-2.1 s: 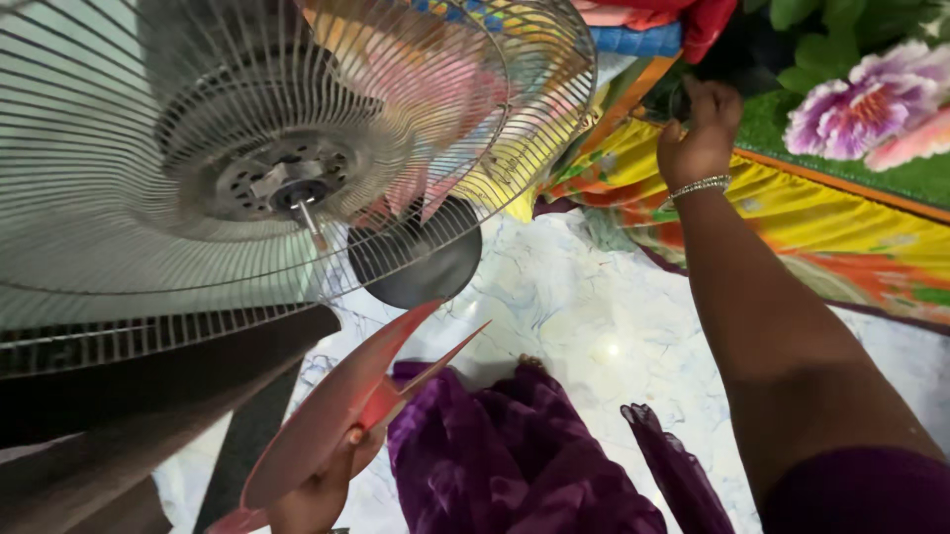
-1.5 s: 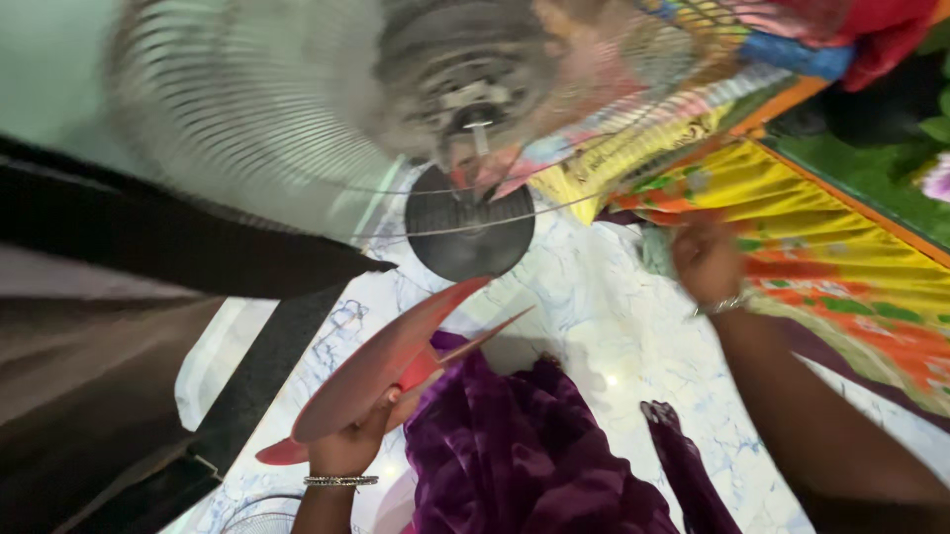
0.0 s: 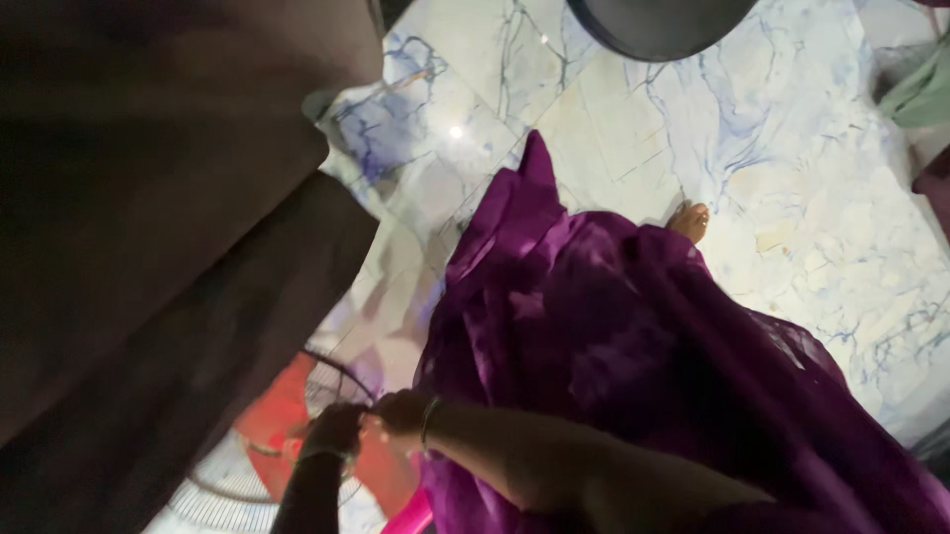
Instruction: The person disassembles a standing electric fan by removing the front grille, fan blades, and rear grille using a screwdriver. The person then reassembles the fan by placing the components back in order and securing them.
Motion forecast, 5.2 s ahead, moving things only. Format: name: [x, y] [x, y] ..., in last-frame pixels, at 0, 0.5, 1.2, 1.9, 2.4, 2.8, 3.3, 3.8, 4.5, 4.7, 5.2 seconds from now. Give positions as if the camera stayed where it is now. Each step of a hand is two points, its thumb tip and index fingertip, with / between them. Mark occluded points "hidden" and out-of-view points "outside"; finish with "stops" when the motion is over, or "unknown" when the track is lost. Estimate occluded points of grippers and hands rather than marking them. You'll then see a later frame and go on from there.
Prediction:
red three-blade fan propeller: [309, 442] [250, 484] hidden hidden hidden hidden hidden hidden hidden hidden hidden
black pedestal fan with wire rear grille: [661, 15] [661, 15] [661, 15] [661, 15] outside outside outside outside outside outside outside
left hand: [363, 426]/[374, 415] [375, 427]/[377, 409] [659, 377]/[676, 336] unknown
right hand: [379, 437]/[361, 428] [421, 383]/[408, 366] [790, 362]/[782, 357] unknown

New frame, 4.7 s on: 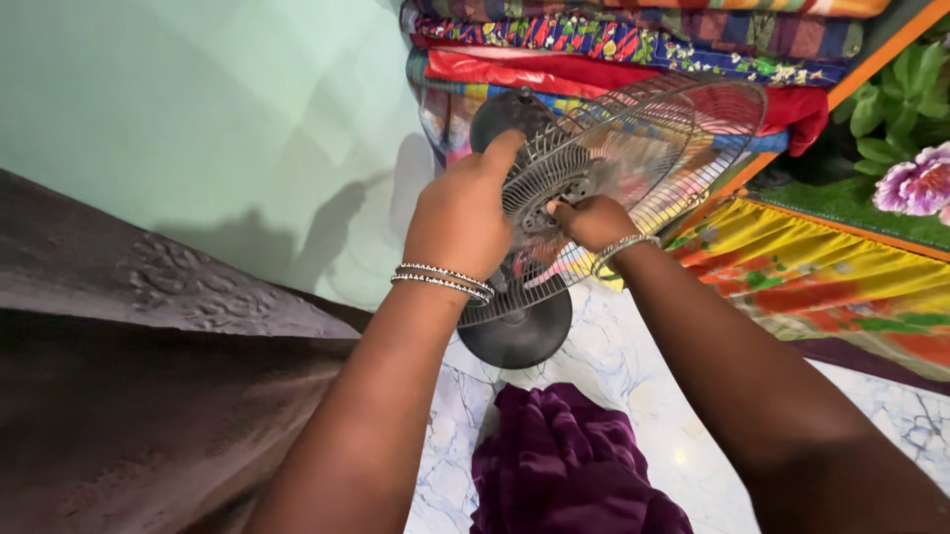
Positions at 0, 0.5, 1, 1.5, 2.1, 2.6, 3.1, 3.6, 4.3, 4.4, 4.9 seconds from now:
black pedestal fan with wire rear grille: [552, 187] [573, 190] [584, 182] [583, 181] [578, 187] [576, 190] [582, 187] [580, 181] [585, 180] [579, 183] [535, 190]
black grille lock nut: [561, 214] [583, 223] [590, 214] [586, 216] [587, 212] [587, 212] [592, 213] [588, 205] [597, 207] [595, 208] [557, 207]
left hand: [493, 201]/[517, 137] [521, 202]/[524, 169] [548, 217]/[536, 174] [564, 233]/[546, 177] [554, 218]/[535, 173] [540, 204]/[539, 164] [560, 206]/[539, 166] [569, 202]/[542, 176] [569, 210]/[551, 168] [550, 213]/[547, 159] [421, 194]/[422, 136]
right hand: [554, 208]/[573, 234] [570, 210]/[594, 207] [576, 202]/[589, 213] [584, 198]/[587, 217] [583, 203]/[594, 217] [571, 208]/[597, 213] [576, 209]/[604, 200] [575, 206]/[603, 199] [583, 202]/[608, 198] [580, 201]/[606, 199] [575, 199]/[570, 218]

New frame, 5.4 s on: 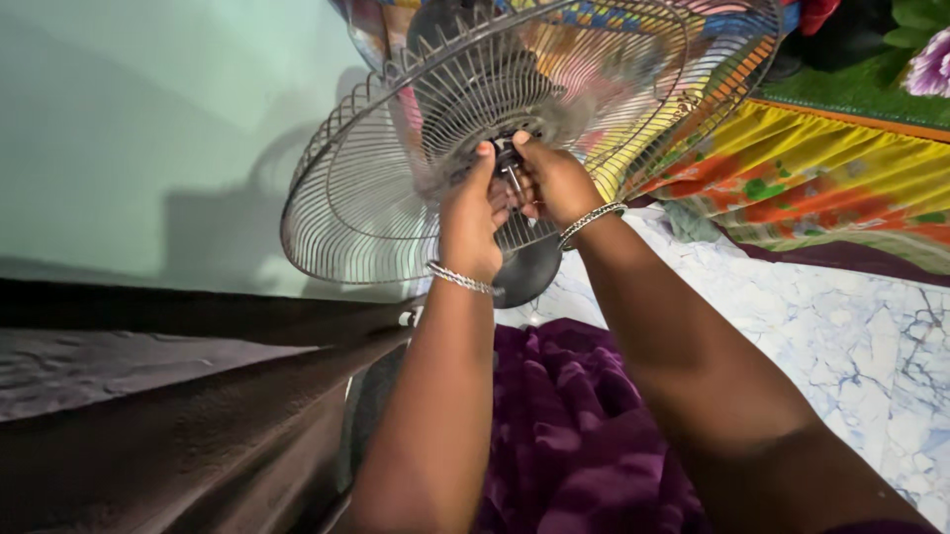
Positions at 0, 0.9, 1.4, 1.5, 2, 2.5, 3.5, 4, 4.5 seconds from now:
black pedestal fan with wire rear grille: [497, 126] [487, 130] [478, 130] [476, 130] [471, 136] [469, 138] [482, 120] [487, 118] [506, 108]
black grille lock nut: [505, 154] [494, 157] [485, 162] [483, 162] [475, 168] [473, 170] [491, 156] [494, 154] [512, 144]
left hand: [487, 151]/[504, 174] [473, 160]/[496, 183] [491, 151]/[483, 188] [490, 149]/[479, 188] [499, 151]/[470, 181] [503, 153]/[462, 174] [481, 149]/[501, 180] [485, 163]/[510, 188] [512, 119]/[523, 150]
right hand: [522, 133]/[519, 170] [515, 141]/[506, 185] [508, 151]/[494, 185] [508, 151]/[494, 187] [514, 160]/[494, 163] [508, 171]/[496, 166] [508, 132]/[496, 164] [503, 138]/[498, 167] [523, 121]/[518, 160]

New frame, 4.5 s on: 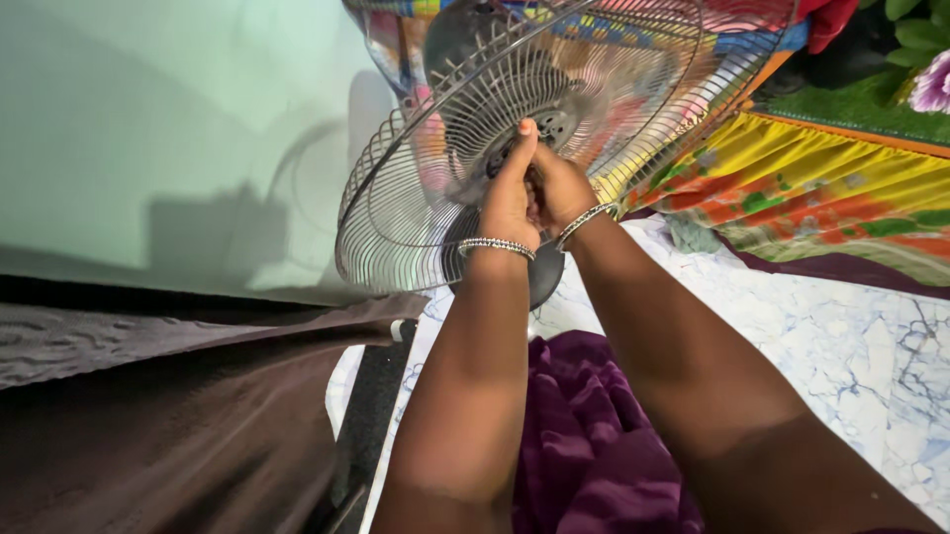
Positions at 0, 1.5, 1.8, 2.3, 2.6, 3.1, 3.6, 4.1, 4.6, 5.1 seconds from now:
black pedestal fan with wire rear grille: [520, 122] [513, 116] [513, 121] [508, 126] [494, 126] [479, 131] [479, 131] [467, 133] [475, 125] [473, 126]
black grille lock nut: [525, 157] [524, 150] [521, 156] [515, 159] [506, 154] [486, 154] [486, 154] [476, 160] [486, 154] [483, 153]
left hand: [522, 132]/[531, 163] [506, 144]/[532, 145] [507, 142]/[530, 140] [501, 146]/[530, 143] [497, 146]/[526, 157] [447, 200]/[493, 197] [450, 200]/[467, 197] [453, 171]/[466, 176] [477, 151]/[489, 158] [469, 153]/[488, 151]
right hand: [531, 135]/[525, 172] [522, 144]/[519, 167] [522, 143]/[522, 166] [521, 143]/[524, 169] [519, 151]/[529, 181] [573, 155]/[537, 188] [561, 151]/[538, 172] [493, 133]/[500, 165] [488, 133]/[495, 174] [485, 142]/[497, 174]

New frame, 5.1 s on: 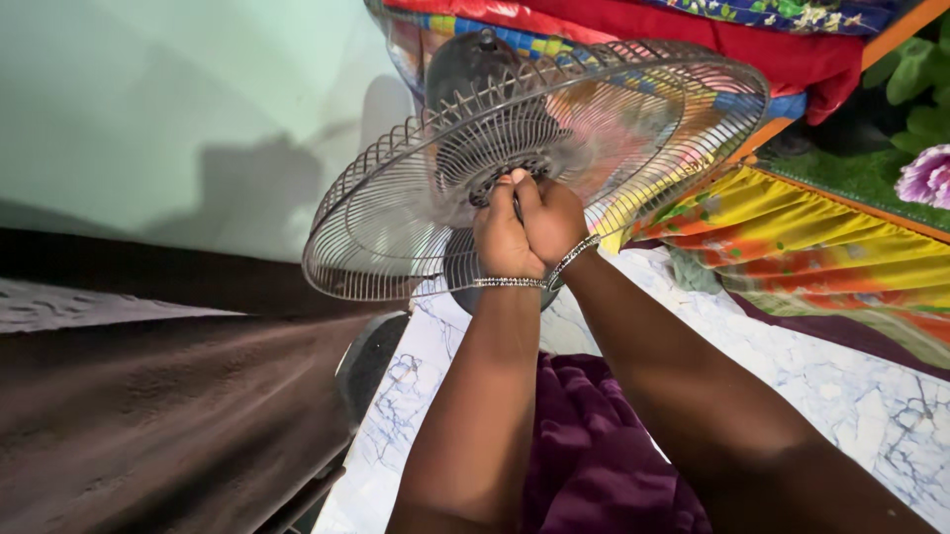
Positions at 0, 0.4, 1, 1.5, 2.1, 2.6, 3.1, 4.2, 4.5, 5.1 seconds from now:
left hand: [501, 181]/[518, 180] [501, 183]/[515, 205] [491, 218]/[497, 216] [504, 210]/[512, 204] [504, 211]/[508, 211] [510, 205]/[504, 203] [490, 198]/[503, 208] [509, 177]/[526, 181] [504, 181]/[515, 198] [510, 180]/[524, 193]
right hand: [519, 174]/[524, 203] [523, 176]/[521, 218] [549, 205]/[547, 211] [517, 191]/[529, 189] [539, 195]/[552, 202] [543, 192]/[549, 197] [548, 173]/[546, 195] [525, 173]/[530, 202] [541, 178]/[533, 211] [528, 209]/[537, 209]

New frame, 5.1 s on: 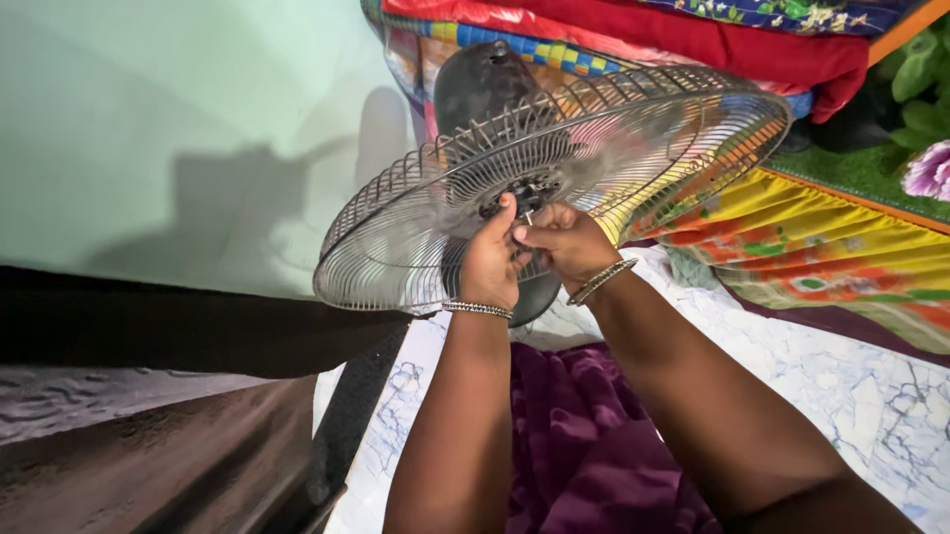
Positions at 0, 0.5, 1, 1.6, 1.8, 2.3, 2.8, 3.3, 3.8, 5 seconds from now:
black pedestal fan with wire rear grille: [520, 181] [518, 181] [512, 182] [519, 186] [519, 186] [521, 186] [524, 182] [531, 184] [518, 183] [619, 221]
black grille lock nut: [524, 200] [524, 203] [518, 204] [520, 208] [522, 206] [525, 208] [528, 203] [536, 203] [525, 207] [561, 208]
left hand: [504, 200]/[520, 211] [503, 201]/[520, 211] [505, 198]/[522, 217] [487, 224]/[512, 233] [491, 215]/[511, 231] [511, 209]/[518, 236] [513, 206]/[521, 226] [522, 205]/[526, 224] [514, 201]/[524, 234] [584, 194]/[553, 129]
right hand: [525, 229]/[534, 228] [551, 208]/[552, 219] [520, 190]/[534, 228] [532, 191]/[541, 228] [542, 191]/[543, 223] [552, 232]/[540, 239] [528, 252]/[537, 246] [544, 230]/[546, 229] [533, 195]/[544, 221] [554, 204]/[576, 200]

